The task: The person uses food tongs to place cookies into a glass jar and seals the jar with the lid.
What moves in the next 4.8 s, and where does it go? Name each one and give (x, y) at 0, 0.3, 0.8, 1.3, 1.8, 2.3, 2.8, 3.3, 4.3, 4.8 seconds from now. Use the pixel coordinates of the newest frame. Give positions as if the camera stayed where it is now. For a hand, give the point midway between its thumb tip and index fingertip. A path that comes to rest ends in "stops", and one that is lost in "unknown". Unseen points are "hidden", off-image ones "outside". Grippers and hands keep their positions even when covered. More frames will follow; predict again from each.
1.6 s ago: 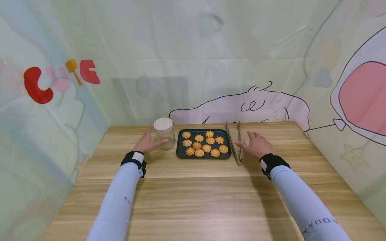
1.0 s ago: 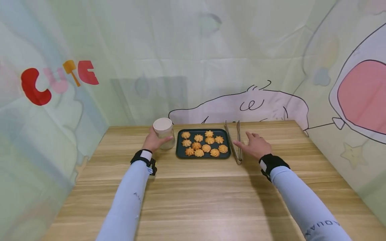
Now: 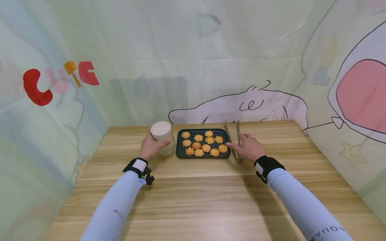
clear glass jar: (164, 141) (168, 146) (180, 155) (193, 159) (194, 164) stops
round white jar lid: (161, 129) (165, 134) (181, 142) (197, 152) (200, 156) (202, 157) (201, 158) (204, 158) stops
left hand: (167, 134) (171, 140) (185, 148) (199, 155) (202, 161) (204, 163) stops
right hand: (237, 138) (235, 141) (224, 145) (211, 144) (204, 148) (205, 150) (204, 151) (206, 150) stops

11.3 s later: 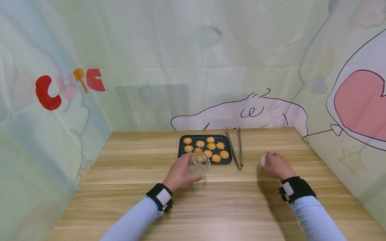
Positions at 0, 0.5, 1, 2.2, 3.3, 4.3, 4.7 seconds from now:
clear glass jar: (197, 165) (188, 157) (177, 157) (165, 151) stops
round white jar lid: (267, 162) (269, 165) (271, 169) hidden (278, 172) stops
left hand: (203, 165) (194, 156) (183, 152) (170, 147) stops
right hand: (268, 159) (271, 162) (273, 168) (263, 156) (242, 151) (247, 156) (249, 155)

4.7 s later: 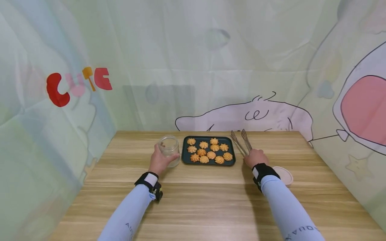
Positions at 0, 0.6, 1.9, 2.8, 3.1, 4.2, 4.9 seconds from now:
metal food tongs: (244, 147) (245, 139) (242, 153) (242, 154) (242, 153) (213, 135) (186, 140)
golden swirl cookie: (227, 157) (227, 157) (227, 157) (228, 154) (229, 154) (198, 132) (169, 136)
right hand: (252, 157) (255, 149) (255, 158) (256, 161) (256, 160) (228, 145) (202, 149)

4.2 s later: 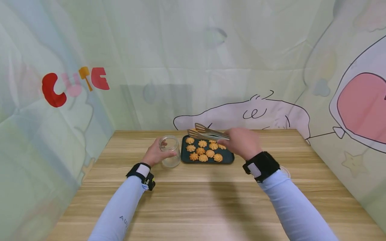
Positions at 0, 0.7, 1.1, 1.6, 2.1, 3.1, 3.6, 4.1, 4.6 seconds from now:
metal food tongs: (211, 135) (184, 139) (183, 139) (198, 137) (217, 142) (233, 157) (233, 157) (232, 157) (228, 150)
golden swirl cookie: (196, 132) (167, 135) (170, 160) stops
golden swirl cookie: (218, 157) (218, 157) (218, 157) (218, 157) (218, 157) (220, 156) (221, 155) (221, 153) (216, 145)
right hand: (226, 145) (200, 148) (199, 149) (212, 149) (230, 154) (246, 169) (246, 170) (245, 169) (242, 162)

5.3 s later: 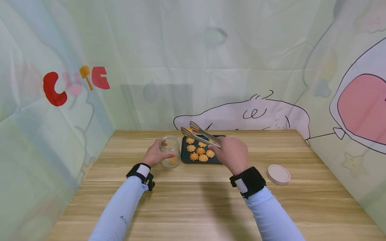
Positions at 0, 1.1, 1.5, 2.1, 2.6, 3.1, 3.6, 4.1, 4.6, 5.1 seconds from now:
metal food tongs: (204, 137) (184, 141) (195, 139) (211, 142) (221, 149) (222, 154) (224, 156) (223, 156) (226, 157) (221, 149)
golden swirl cookie: (210, 153) (210, 153) (210, 153) (210, 153) (210, 153) (210, 153) (211, 153) (211, 153) (214, 152) (209, 144)
right hand: (217, 149) (199, 153) (208, 151) (224, 155) (232, 161) (234, 166) (235, 168) (235, 168) (237, 168) (233, 161)

